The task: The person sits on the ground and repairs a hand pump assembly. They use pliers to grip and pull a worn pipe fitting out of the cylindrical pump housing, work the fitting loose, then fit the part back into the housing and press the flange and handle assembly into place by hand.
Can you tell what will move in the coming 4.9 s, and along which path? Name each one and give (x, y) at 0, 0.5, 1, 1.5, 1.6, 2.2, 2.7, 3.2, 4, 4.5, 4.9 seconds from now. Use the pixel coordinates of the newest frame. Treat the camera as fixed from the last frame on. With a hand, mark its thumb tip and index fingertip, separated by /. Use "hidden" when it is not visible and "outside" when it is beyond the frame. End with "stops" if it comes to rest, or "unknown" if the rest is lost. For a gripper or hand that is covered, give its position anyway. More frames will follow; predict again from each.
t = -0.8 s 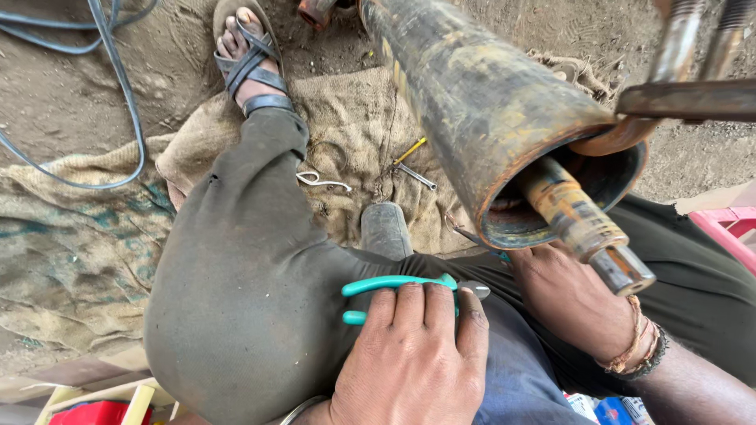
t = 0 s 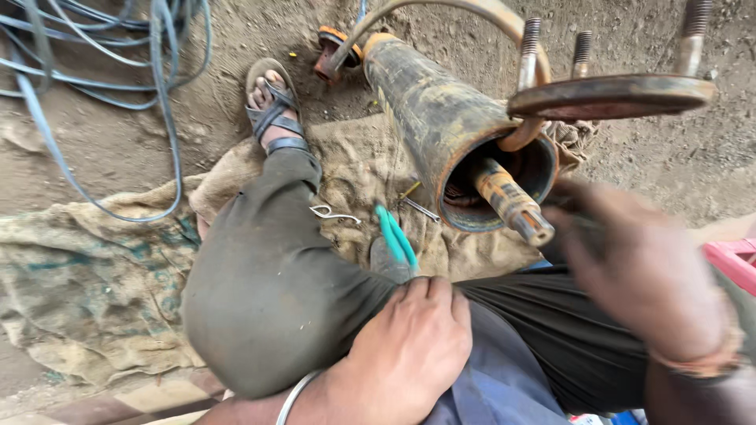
large teal-handled cutting pliers: (396, 240) (468, 247) (468, 247) (468, 247) (468, 247) (468, 247) (468, 247) (468, 247) hidden hidden hidden
small teal-handled pliers: (462, 224) (446, 198) stops
rusty ring flange with bolts: (612, 97) (556, 60) (547, 9) (580, 28) (596, 37) hidden hidden hidden hidden hidden hidden
rust-stained pump cable: (528, 125) (528, 125) (519, 96) (532, 99) (543, 96) (571, 155) (547, 142) (555, 142) (526, 134) (518, 109) (551, 101)
cylindrical pump housing with shaft: (455, 136) (455, 136) (455, 136) (455, 136) (455, 136) (455, 136) (455, 136) (467, 157) (457, 163) (454, 155) (466, 167)
left hand: (443, 333)/(443, 313) (457, 247)/(427, 247) (531, 115)/(452, 127) (587, 119)/(528, 127) (583, 115)/(525, 129) (627, 109)/(575, 163) (582, 55)/(563, 95) (601, 28)/(585, 85) (592, 4)/(582, 61) outside/(572, 40) outside/(581, 69)
right hand: (548, 221)/(559, 194) (600, 87)/(577, 84) (629, 62)/(649, 99) (674, 98)/(655, 111) (689, 102)/(668, 114) (681, 105)/(647, 114) (692, 97)/(661, 102) (578, 217)/(586, 221) (477, 323)/(508, 314) (485, 326)/(516, 321) (492, 313)/(516, 301)

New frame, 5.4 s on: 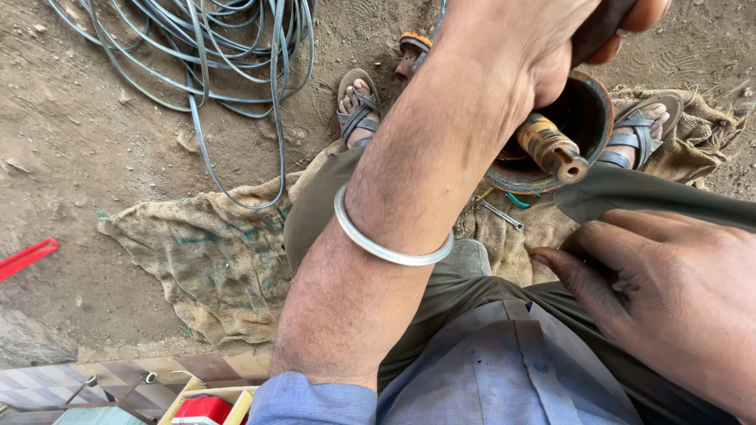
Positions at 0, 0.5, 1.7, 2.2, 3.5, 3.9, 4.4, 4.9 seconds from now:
rust-stained pump cable: (602, 24) (568, 4) hidden hidden (651, 37) (670, 51) (656, 48) (651, 47)
cylindrical pump housing with shaft: (547, 132) (548, 128) (544, 139) (553, 138) (565, 143) (565, 139) (565, 137) (602, 145)
left hand: outside outside outside/(644, 9) outside outside outside/(649, 9) outside/(645, 36) (630, 51)/(623, 50)
right hand: (539, 254)/(575, 254) (542, 254)/(587, 250) (572, 200)/(601, 179) (559, 188)/(579, 137) (552, 210)/(583, 148) (555, 215)/(581, 149) (567, 217)/(594, 169) (590, 221)/(634, 203)

